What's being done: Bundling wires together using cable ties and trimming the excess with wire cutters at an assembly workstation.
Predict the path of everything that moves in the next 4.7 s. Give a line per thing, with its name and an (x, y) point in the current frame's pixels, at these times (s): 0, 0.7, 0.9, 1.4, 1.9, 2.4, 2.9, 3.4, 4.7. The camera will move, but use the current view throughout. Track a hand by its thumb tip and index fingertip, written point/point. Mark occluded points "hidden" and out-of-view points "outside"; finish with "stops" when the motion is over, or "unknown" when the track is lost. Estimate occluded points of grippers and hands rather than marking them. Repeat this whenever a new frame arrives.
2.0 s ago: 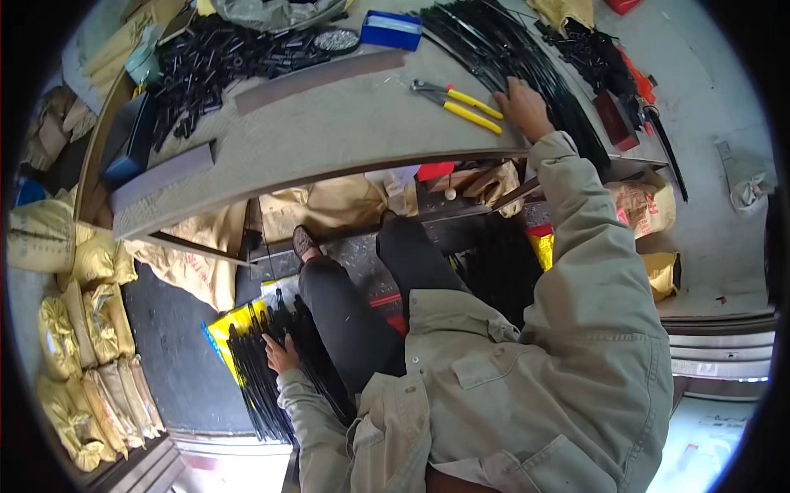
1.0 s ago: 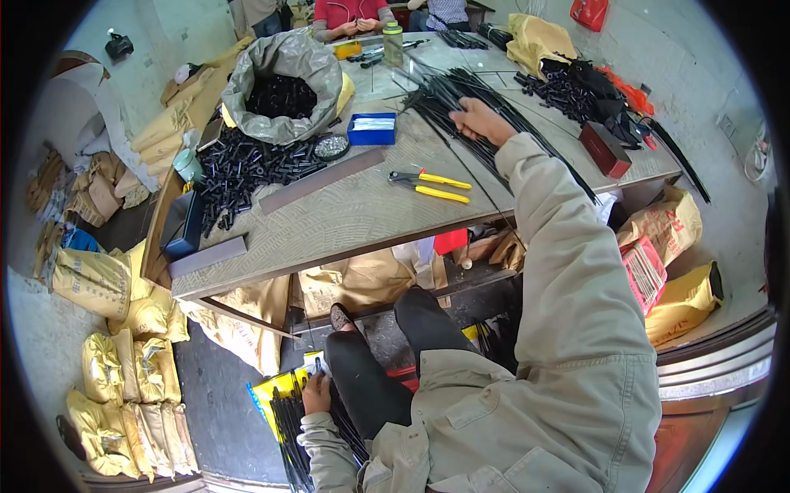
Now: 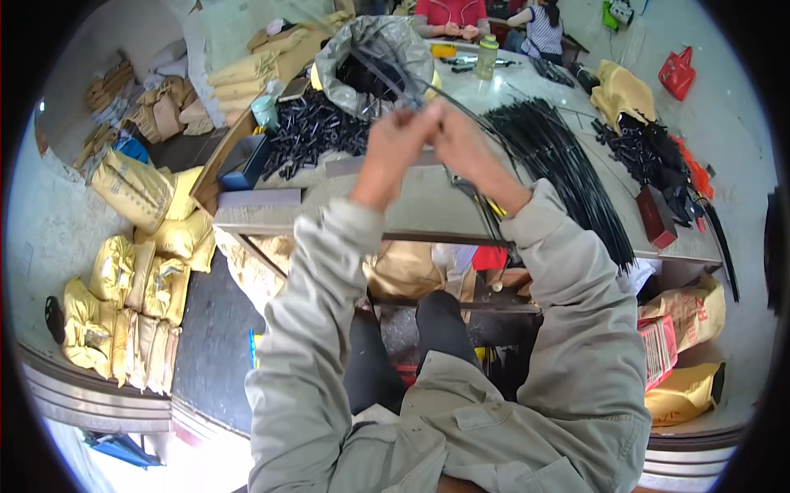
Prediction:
bundle of black umbrella ribs: (410, 105) (308, 129) (277, 149) (257, 159) (284, 135) (301, 155) (362, 201) (361, 203) (395, 221)
left hand: (429, 115)/(424, 119) (318, 99)/(317, 110) (290, 130)/(286, 147) (247, 137)/(273, 146) (268, 108)/(286, 112) (292, 121)/(307, 134) (358, 178)/(378, 194) (353, 169)/(371, 158) (359, 212)/(353, 196)
right hand: (419, 123)/(424, 117) (503, 160)/(493, 162) (544, 96)/(537, 101) (506, 137)/(511, 139) (585, 154)/(586, 152) (555, 158)/(556, 162) (369, 276)/(366, 256) (395, 279)/(386, 263) (399, 240)/(387, 245)

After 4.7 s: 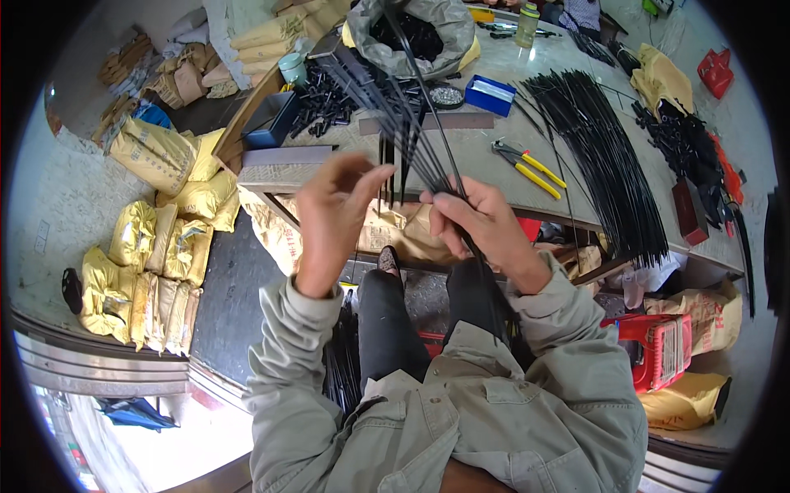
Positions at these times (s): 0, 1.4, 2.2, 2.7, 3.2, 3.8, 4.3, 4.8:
bundle of black umbrella ribs: (438, 182) (418, 169) (418, 179) (421, 176) (416, 178) stops
thin silver wire: hidden hidden hidden hidden (470, 82) (431, 107) stops
left hand: (399, 170)/(392, 152) (392, 189)/(400, 135) (414, 187)/(433, 158) (415, 194)/(430, 147) (411, 189)/(427, 151) (409, 180)/(426, 156) (422, 189)/(429, 152) (412, 181)/(427, 154)
right hand: (443, 203)/(428, 208) (421, 239)/(411, 239) (493, 78)/(493, 79) (506, 89)/(506, 88) (471, 81)/(470, 79) (448, 108)/(443, 105) (443, 106)/(439, 106) (446, 107)/(448, 106)

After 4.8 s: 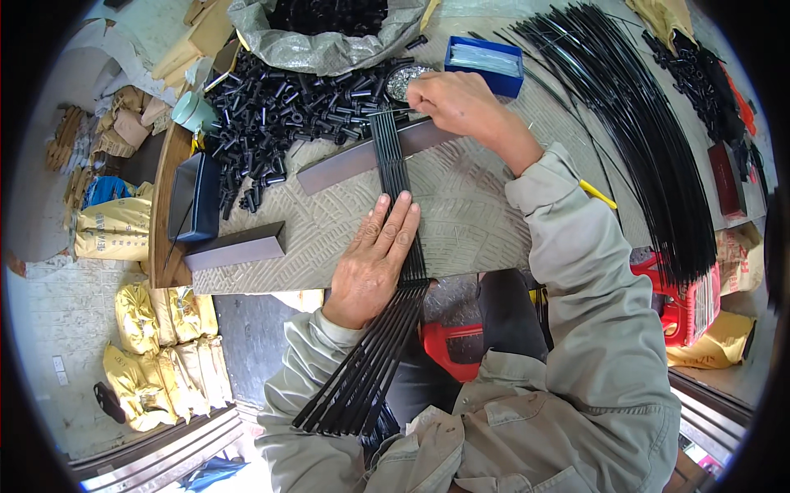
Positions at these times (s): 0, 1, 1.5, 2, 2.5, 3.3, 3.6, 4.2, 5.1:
bundle of black umbrella ribs: (407, 253) (414, 267) (414, 270) (414, 274) stops
thin silver wire: (395, 111) (385, 115) (379, 117) (388, 127) (387, 125) (384, 126) (386, 125) (379, 123) (376, 126)
left hand: (405, 254)/(415, 208) (448, 314)/(417, 234) unknown
right hand: (422, 103)/(425, 100) (490, 58)/(489, 58) (410, 103)/(404, 101) (424, 115)/(414, 120) (416, 115)/(412, 119) (413, 114)/(409, 118) (414, 112)/(410, 117) (404, 114)/(402, 115) (405, 117)/(397, 117)

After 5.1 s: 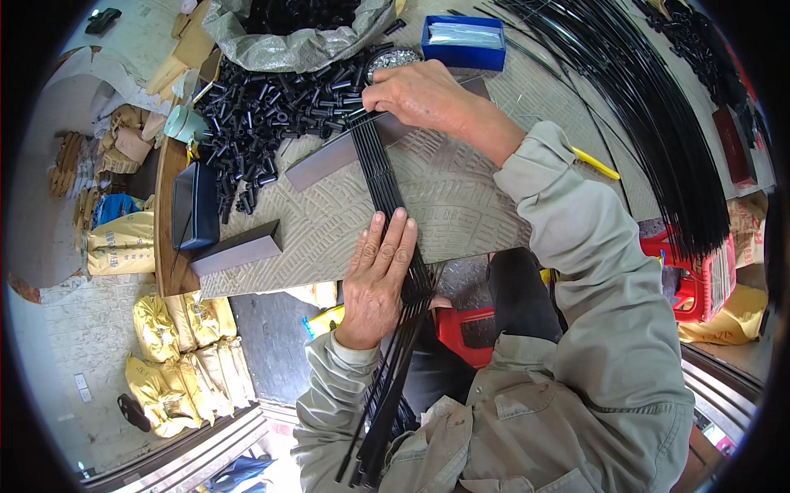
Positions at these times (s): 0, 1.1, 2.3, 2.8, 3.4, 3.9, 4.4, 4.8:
bundle of black umbrella ribs: (411, 265) (397, 221) (383, 346) (388, 346) (389, 338) (396, 322) (411, 318) (527, 394)
thin silver wire: (359, 116) (341, 105) (302, 278) (322, 269) (331, 254) (335, 230) hidden hidden
thin silver wire: hidden hidden (396, 355) (389, 326) (383, 327) (381, 380) hidden hidden
left hand: (446, 301)/(409, 223) (416, 252)/(407, 203) (396, 334)/(411, 288) (388, 324)/(402, 287) (384, 318)/(396, 281) (413, 321)/(417, 282) (435, 288)/(426, 230) (473, 310)/(468, 284)
right hand: (387, 103)/(379, 105) (467, 34)/(466, 35) (494, 338)/(469, 362) (502, 289)/(428, 346) (494, 292)/(419, 346) (471, 352)/(433, 383) (403, 360)/(372, 369) outside

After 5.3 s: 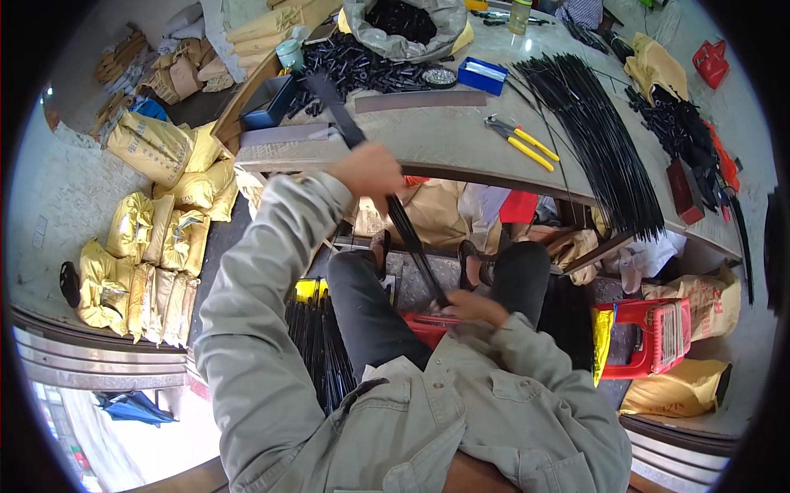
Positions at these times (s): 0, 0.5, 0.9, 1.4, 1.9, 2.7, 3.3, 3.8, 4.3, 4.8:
bundle of black umbrella ribs: (385, 195) (408, 238) (394, 279) (401, 268) (393, 246) (392, 252) (400, 258) (400, 271) (422, 287) (426, 289)
thin silver wire: hidden hidden hidden (394, 227) (389, 220) (388, 219) (391, 220) (398, 211) (424, 227) (434, 232)
thin silver wire: hidden hidden (395, 258) (389, 224) (381, 216) (379, 214) (380, 216) (377, 204) (412, 221) (418, 229)
black plastic umbrella cap: hidden hidden hidden hidden hidden hidden hidden (398, 171) (415, 203) (409, 210)
black plastic tube sleeve: hidden hidden hidden hidden hidden (397, 68) (405, 106) (415, 153) (431, 179) (418, 184)
left hand: (380, 217)/(373, 189) (432, 278)/(429, 262) (402, 264)/(425, 259) (397, 232)/(404, 241) (397, 220)/(405, 228) (395, 219)/(403, 227) (400, 221)/(409, 227) (383, 212)/(399, 220) (413, 235)/(415, 235) (419, 244)/(409, 226)
right hand: (444, 318)/(436, 305) (416, 293)/(410, 290) (423, 324)/(410, 314) (398, 65)/(388, 67) (399, 65)/(397, 63) (398, 79)/(401, 77) (366, 94)/(368, 88) (399, 171)/(389, 164) (414, 195)/(407, 192) (402, 202)/(405, 199)

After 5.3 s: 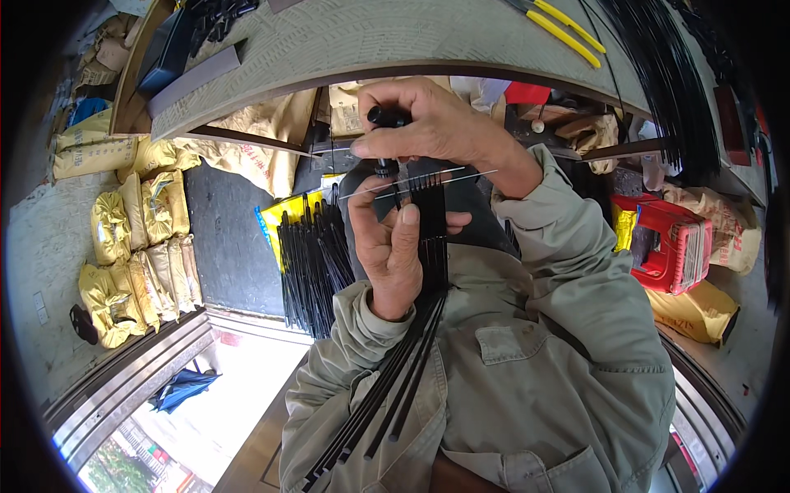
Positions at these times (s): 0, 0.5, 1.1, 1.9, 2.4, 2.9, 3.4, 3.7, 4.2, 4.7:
bundle of black umbrella ribs: (427, 281) (427, 278) (413, 273) (412, 275) (410, 279) (408, 284) (403, 310) (404, 312) (404, 309) (399, 307)
thin silver wire: (432, 184) (426, 172) (397, 168) (387, 172) (378, 180) (386, 182) (408, 194) (412, 193) (405, 190) (391, 193)
thin silver wire: (402, 181) (396, 172) (393, 157) (379, 166) (367, 174) (380, 180) (399, 190) (403, 189) (397, 187) (385, 189)
black plastic umbrella cap: (385, 160) (389, 171) (359, 159) (353, 162) (340, 170) (362, 177) (394, 178) (394, 179) (389, 178) (379, 181)
black plastic tube sleeve: (386, 117) (387, 123) (465, 138) (415, 196) (418, 196) (435, 179) (358, 135) (359, 133) (357, 133) (351, 144)
left hand: (408, 206)/(387, 176) (405, 195)/(387, 169) (381, 190)/(365, 167) (357, 192)/(355, 173) (341, 199)/(347, 178) (363, 204)/(365, 180) (388, 214)/(387, 186) (392, 210)/(394, 180) (388, 203)/(385, 172) (381, 206)/(376, 172)
right hand: (360, 151)/(385, 135) (367, 166)/(388, 142) (435, 157)/(427, 141) (378, 200)/(377, 190) (375, 203)/(373, 194) (414, 173)/(406, 157) (349, 159)/(328, 125) (362, 161)/(326, 118) (366, 166)/(325, 116) (356, 174)/(321, 123)

